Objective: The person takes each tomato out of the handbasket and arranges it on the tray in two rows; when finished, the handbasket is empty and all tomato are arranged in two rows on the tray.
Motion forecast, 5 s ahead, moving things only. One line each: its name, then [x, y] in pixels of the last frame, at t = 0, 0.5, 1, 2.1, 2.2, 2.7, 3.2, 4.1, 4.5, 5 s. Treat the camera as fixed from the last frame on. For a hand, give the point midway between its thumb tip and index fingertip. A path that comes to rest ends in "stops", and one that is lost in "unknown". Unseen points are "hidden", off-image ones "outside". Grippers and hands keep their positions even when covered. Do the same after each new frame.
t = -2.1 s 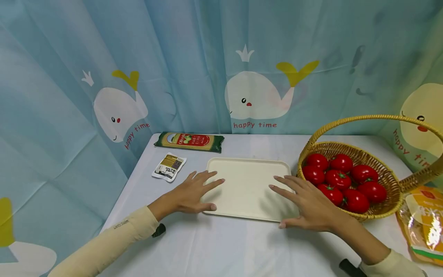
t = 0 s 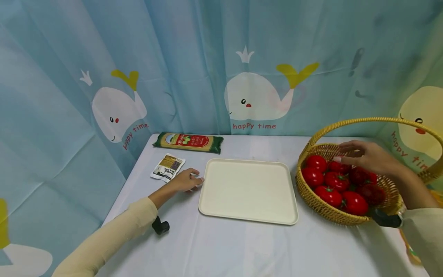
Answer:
red tomato: [341, 165] [341, 165] [341, 165] [340, 164] [340, 164] [340, 162] [340, 160] [338, 159] [337, 164] [330, 173]
right hand: [347, 153] [348, 150] [348, 157] [344, 163] [344, 163] [344, 161] [344, 159] [346, 158] [343, 162] [335, 172]

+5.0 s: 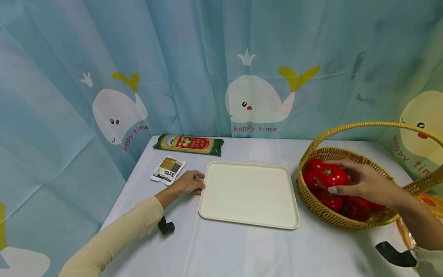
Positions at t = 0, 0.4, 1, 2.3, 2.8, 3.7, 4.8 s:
red tomato: [332, 178] [311, 181] [286, 176] [249, 169] [239, 167] [223, 164] [216, 163]
right hand: [336, 176] [316, 181] [289, 175] [254, 168] [244, 167] [228, 162] [223, 161]

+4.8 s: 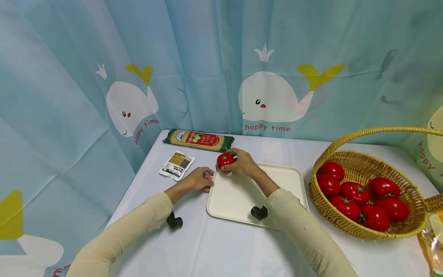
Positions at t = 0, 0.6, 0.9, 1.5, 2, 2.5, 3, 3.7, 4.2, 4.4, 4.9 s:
right hand: [233, 160] [234, 160] [239, 156] [255, 158] [276, 165] [309, 175] [338, 179] [349, 161] [346, 162] [344, 163] [342, 165]

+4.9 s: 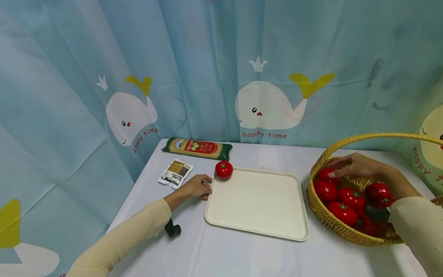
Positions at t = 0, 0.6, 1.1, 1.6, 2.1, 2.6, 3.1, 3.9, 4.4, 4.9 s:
red tomato: [328, 175] [328, 176] [328, 175] [330, 174] [335, 173] [339, 173] [342, 174] [340, 182] [333, 185] [318, 184]
right hand: [338, 170] [337, 172] [336, 172] [336, 171] [341, 168] [346, 169] [351, 169] [350, 176] [344, 179] [328, 181]

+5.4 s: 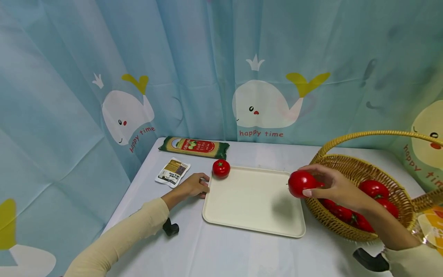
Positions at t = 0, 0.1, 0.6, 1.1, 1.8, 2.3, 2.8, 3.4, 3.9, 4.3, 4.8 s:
red tomato: [302, 184] [300, 185] [293, 186] [288, 188] [284, 188] [280, 192] [275, 193] [272, 193] [269, 192] [265, 188] [259, 182]
right hand: [311, 182] [309, 182] [299, 185] [291, 187] [285, 189] [283, 185] [278, 191] [275, 191] [274, 188] [270, 185] [263, 180]

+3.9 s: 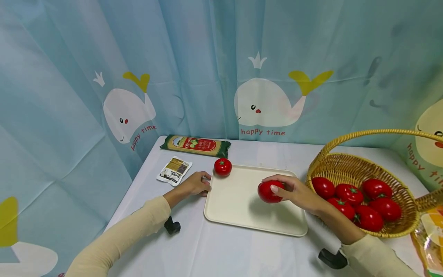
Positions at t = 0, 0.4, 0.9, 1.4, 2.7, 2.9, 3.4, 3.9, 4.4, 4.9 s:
red tomato: [271, 191] [267, 187] [261, 181] [256, 175] [246, 169] stops
right hand: [276, 187] [272, 184] [265, 178] [260, 172] [251, 167] [250, 167] [251, 166] stops

